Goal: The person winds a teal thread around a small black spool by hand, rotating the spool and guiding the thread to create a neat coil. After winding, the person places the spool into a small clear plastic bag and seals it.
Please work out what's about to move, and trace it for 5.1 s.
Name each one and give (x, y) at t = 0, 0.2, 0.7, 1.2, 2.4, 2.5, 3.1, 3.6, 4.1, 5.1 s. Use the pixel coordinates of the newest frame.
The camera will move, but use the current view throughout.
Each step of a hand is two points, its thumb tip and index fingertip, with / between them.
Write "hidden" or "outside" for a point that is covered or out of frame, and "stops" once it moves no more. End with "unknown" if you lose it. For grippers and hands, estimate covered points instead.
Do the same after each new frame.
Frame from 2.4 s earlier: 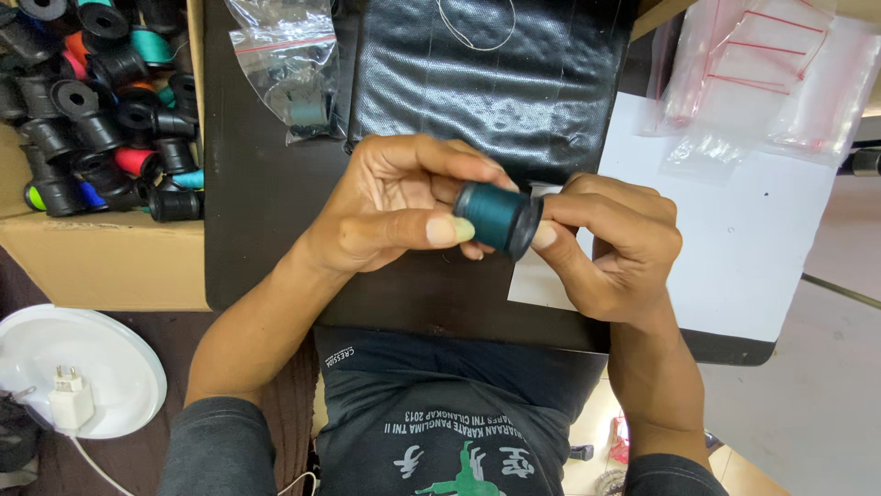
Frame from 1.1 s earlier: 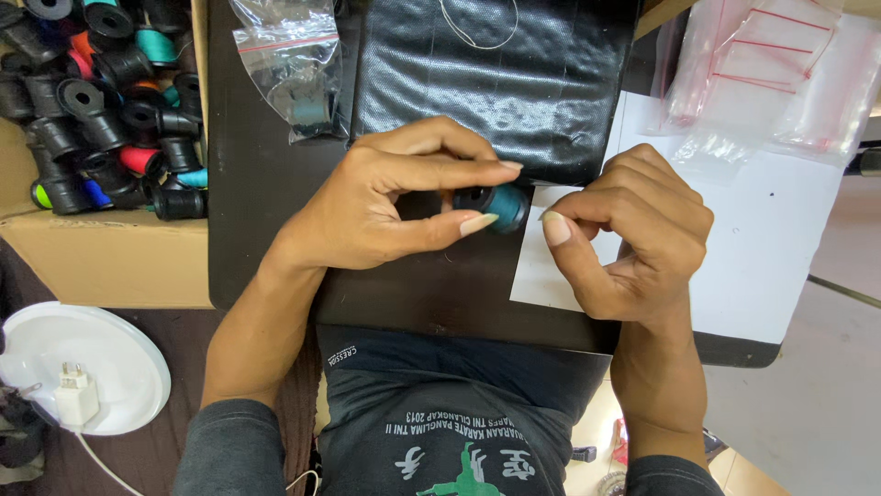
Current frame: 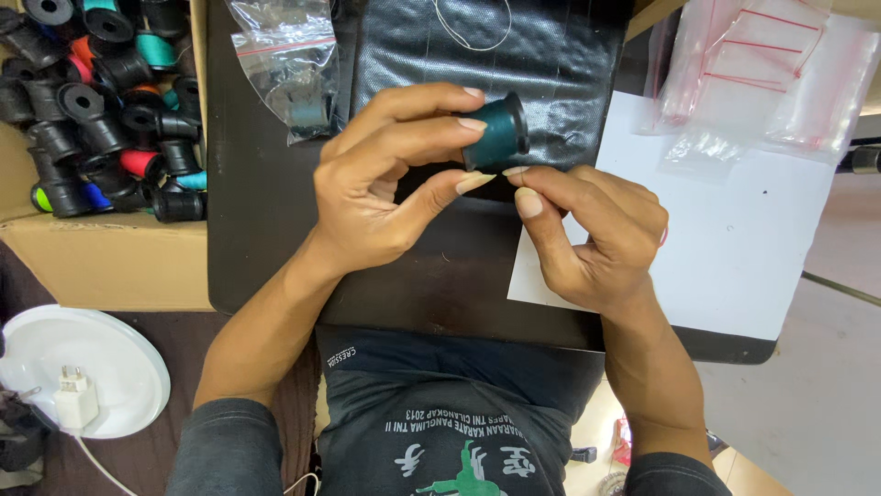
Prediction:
black spool with teal thread: (496, 134) (482, 130) (478, 130) (480, 163) (505, 230) (503, 217) (515, 143) (517, 147) (513, 147) (523, 157)
left hand: (473, 172)/(473, 129) (468, 175)/(455, 127) (453, 169)/(449, 117) (445, 183)/(454, 136) (489, 235)/(518, 202) (490, 228)/(517, 198) (490, 177)/(517, 170) (495, 179)/(507, 171) (495, 185)/(496, 164) (512, 194)/(513, 185)
right hand: (530, 189)/(520, 179) (523, 192)/(511, 181) (525, 192)/(513, 185) (527, 196)/(523, 201) (542, 205)/(553, 226) (544, 202)/(554, 220) (551, 178)/(550, 198) (546, 183)/(544, 195) (549, 180)/(559, 172) (552, 176)/(552, 162)

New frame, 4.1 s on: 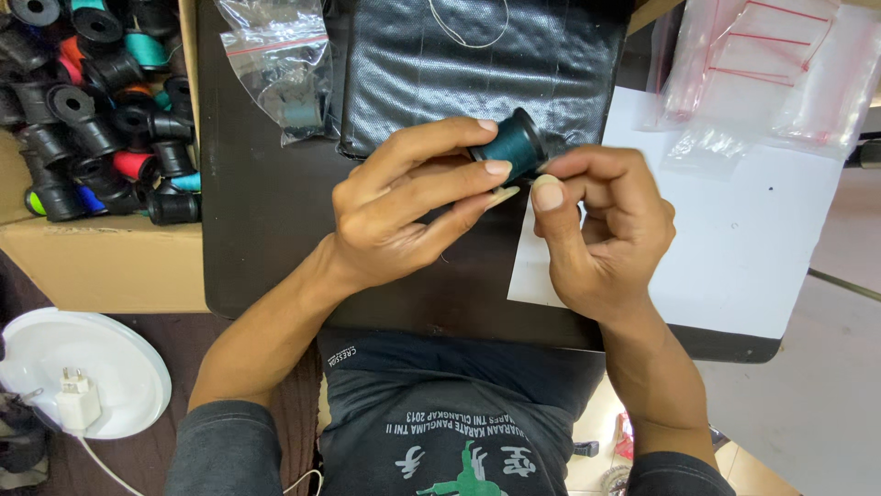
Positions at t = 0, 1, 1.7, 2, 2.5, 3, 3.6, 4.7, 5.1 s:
black spool with teal thread: (511, 147) (521, 157) (513, 152) (502, 140) (490, 132) (477, 132) (467, 135) (489, 237) (494, 171)
left hand: (492, 187)/(492, 166) (510, 196)/(511, 187) (495, 195)/(497, 175) (490, 185)/(484, 167) (486, 173)/(471, 156) (463, 185)/(441, 136) (439, 178)/(430, 128) (472, 229)/(509, 195) (490, 206)/(503, 162)
right hand: (548, 181)/(558, 172) (551, 176)/(552, 161) (572, 176)/(582, 130) (555, 178)/(557, 185) (543, 194)/(549, 199) (534, 196)/(535, 201) (534, 192)/(533, 198) (514, 207)/(538, 232) (538, 181)/(543, 200)

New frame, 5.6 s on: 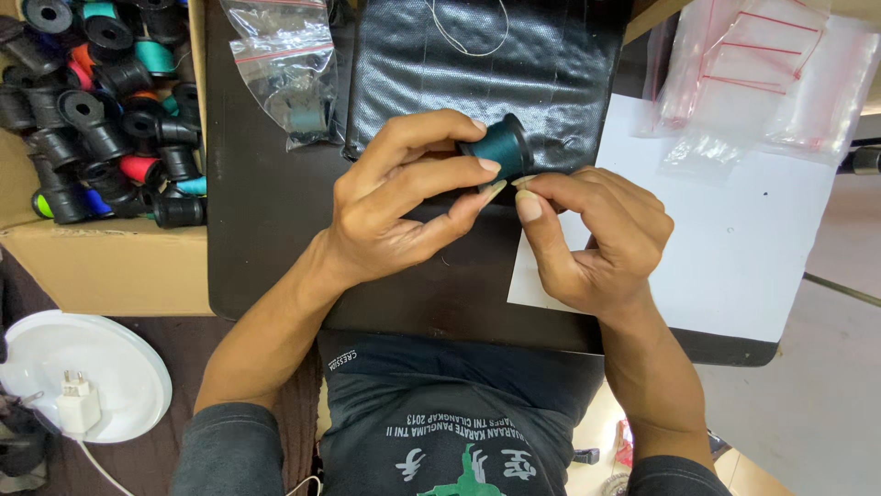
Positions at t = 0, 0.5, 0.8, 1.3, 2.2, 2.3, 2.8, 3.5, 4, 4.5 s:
black spool with teal thread: (500, 149) (494, 142) (487, 147) (481, 139) (482, 179) (483, 195) (486, 232) (489, 238) (500, 224) (525, 227)
left hand: (488, 186)/(486, 164) (483, 174)/(481, 165) (479, 184)/(466, 150) (470, 187)/(450, 142) (452, 204)/(455, 160) (449, 217)/(454, 173) (453, 236)/(487, 188) (460, 241)/(494, 202) (476, 233)/(508, 183) (507, 240)/(547, 183)
right hand: (530, 191)/(531, 191) (529, 194)/(526, 190) (531, 191)/(528, 187) (524, 191)/(517, 184) (526, 203)/(523, 208) (528, 206)/(521, 208) (517, 204)/(513, 206) (516, 200)/(518, 208) (513, 177)/(512, 190) (541, 150)/(539, 165)

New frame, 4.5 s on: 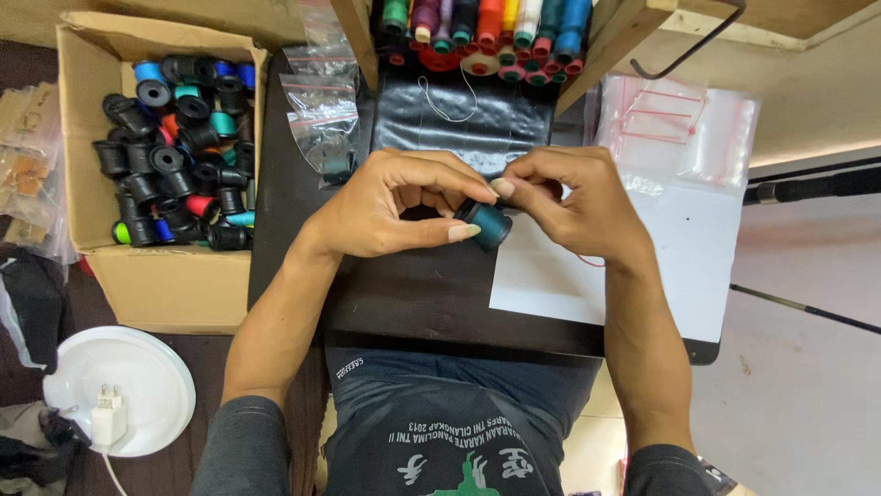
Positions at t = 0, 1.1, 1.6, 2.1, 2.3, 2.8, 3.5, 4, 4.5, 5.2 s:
black spool with teal thread: (485, 223) (528, 181) (523, 125) (527, 102) (525, 91) (524, 82) (523, 81) (523, 117) (506, 166) (500, 119)
left hand: (474, 233)/(496, 194) (498, 207)/(524, 166) (501, 160)/(509, 123) (507, 146)/(511, 106) (503, 137)/(507, 93) (509, 129)/(504, 75) (501, 130)/(494, 62) (497, 154)/(498, 91) (479, 183)/(509, 144) (476, 141)/(497, 123)
right hand: (498, 179)/(498, 189) (567, 170)/(572, 193) (553, 161)/(552, 177) (549, 157)/(548, 167) (558, 145)/(554, 158) (555, 140)/(553, 160) (545, 142)/(544, 151) (541, 172)/(532, 167) (534, 156)/(540, 170) (535, 134)/(537, 145)

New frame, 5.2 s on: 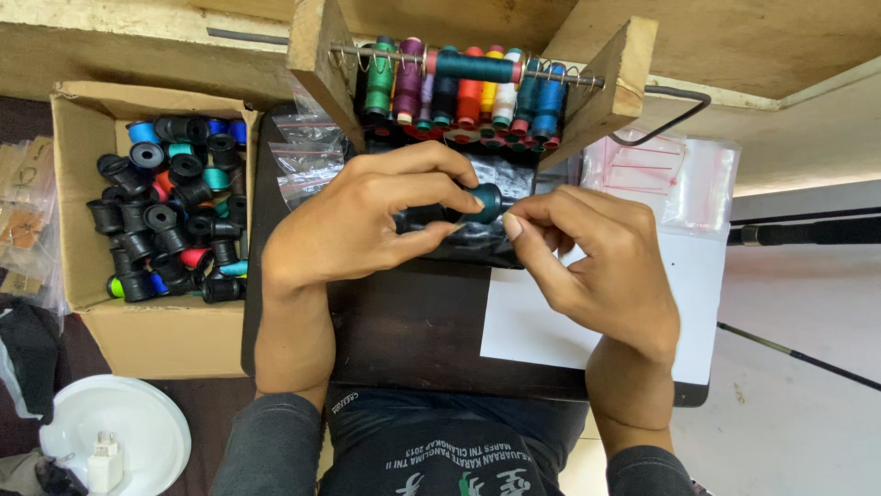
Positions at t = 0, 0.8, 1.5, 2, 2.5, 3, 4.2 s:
black spool with teal thread: (480, 204) (484, 167) (485, 186) (484, 242) (485, 265) (488, 242) (489, 173)
left hand: (458, 223)/(477, 208) (468, 198)/(467, 168) (466, 223)/(457, 174) (449, 256)/(471, 215) (453, 273)/(486, 247) (457, 247)/(493, 231) (482, 209)/(470, 193)
right hand: (514, 218)/(517, 227) (509, 214)/(507, 218) (506, 219)/(509, 226) (507, 236)/(499, 231) (520, 223)/(521, 233) (520, 215)/(528, 228) (518, 205)/(516, 216)

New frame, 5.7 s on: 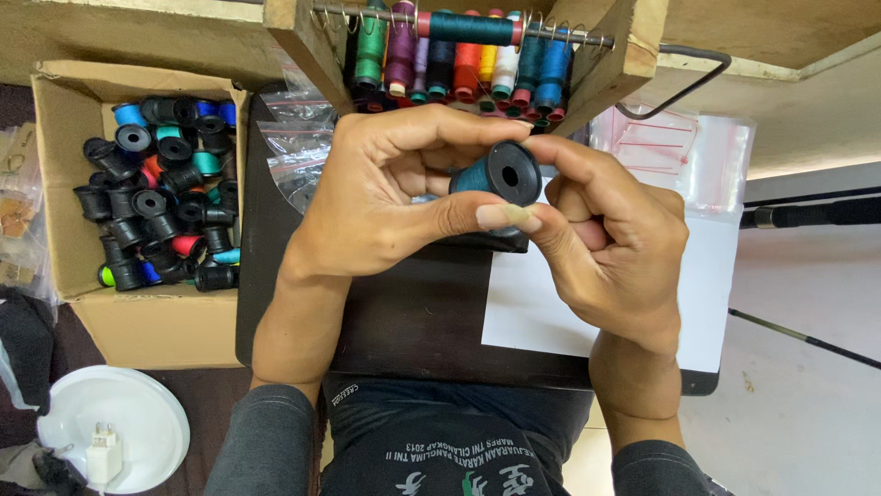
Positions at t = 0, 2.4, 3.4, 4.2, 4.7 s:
black spool with teal thread: (498, 176) (513, 403) (430, 313) (434, 304) (435, 303)
left hand: (504, 216)/(516, 135) (545, 431)/(536, 399) (445, 322)/(427, 284) (444, 310)/(439, 277) (447, 312)/(436, 274)
right hand: (523, 205)/(537, 142) (695, 393)/(653, 325) (461, 325)/(457, 318) (454, 308)/(477, 338) (454, 310)/(479, 340)

